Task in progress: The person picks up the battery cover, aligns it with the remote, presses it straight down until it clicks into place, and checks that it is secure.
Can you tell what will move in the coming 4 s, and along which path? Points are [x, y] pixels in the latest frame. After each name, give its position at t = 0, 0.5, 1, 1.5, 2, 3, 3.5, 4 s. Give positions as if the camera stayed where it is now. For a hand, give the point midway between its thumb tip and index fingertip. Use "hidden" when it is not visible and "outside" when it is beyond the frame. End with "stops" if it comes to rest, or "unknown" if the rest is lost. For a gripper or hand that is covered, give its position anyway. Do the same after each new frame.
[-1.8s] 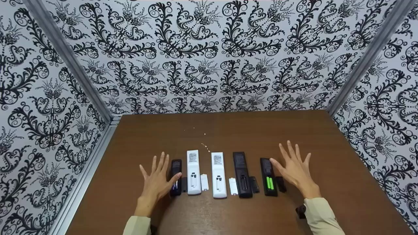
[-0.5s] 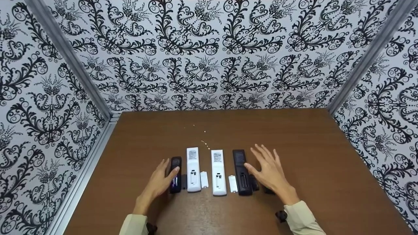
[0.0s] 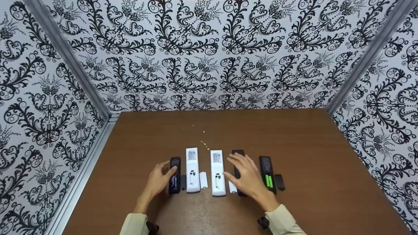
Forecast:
right hand: [227, 168] [210, 177] [195, 183] [185, 187] [183, 187] [183, 189] [182, 182] [179, 183]

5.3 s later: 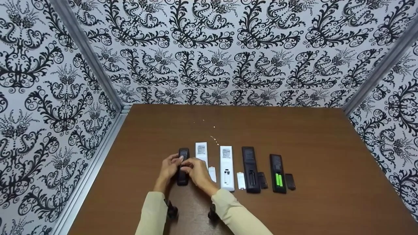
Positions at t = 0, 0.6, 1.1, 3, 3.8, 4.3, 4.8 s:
left hand: [183, 158] [182, 158] [182, 158] [184, 158] [183, 159] [188, 158] [199, 156]
right hand: [182, 168] [182, 168] [182, 168] [187, 162] [185, 167] [196, 172] [209, 175]

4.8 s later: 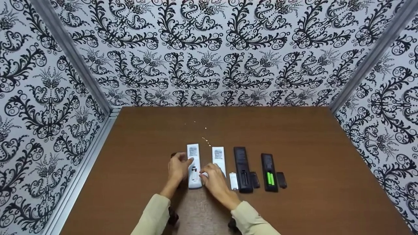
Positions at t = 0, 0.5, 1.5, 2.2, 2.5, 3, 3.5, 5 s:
white battery cover: [204, 176] [204, 175] [203, 175] [203, 172] [203, 170] [201, 170] [197, 171] [194, 174]
left hand: [191, 158] [195, 157] [198, 164] [199, 163] [194, 159] stops
right hand: [201, 176] [205, 181] [204, 186] [205, 180] [205, 179] [202, 177] [199, 169] [194, 169]

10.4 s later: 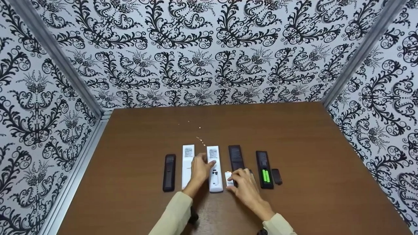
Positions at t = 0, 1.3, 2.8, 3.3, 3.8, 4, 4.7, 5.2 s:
white battery cover: [229, 179] [228, 173] [215, 178] stops
right hand: [228, 186] [227, 182] [217, 171] [215, 171] [214, 172] [214, 172] [218, 168] [218, 168]

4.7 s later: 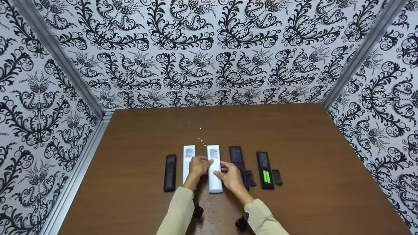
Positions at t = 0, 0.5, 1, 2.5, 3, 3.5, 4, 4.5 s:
left hand: [211, 161] [211, 162] [214, 163] [224, 160] [237, 160] stops
right hand: [219, 169] [219, 169] [219, 169] [239, 175] [249, 178] [252, 185] stops

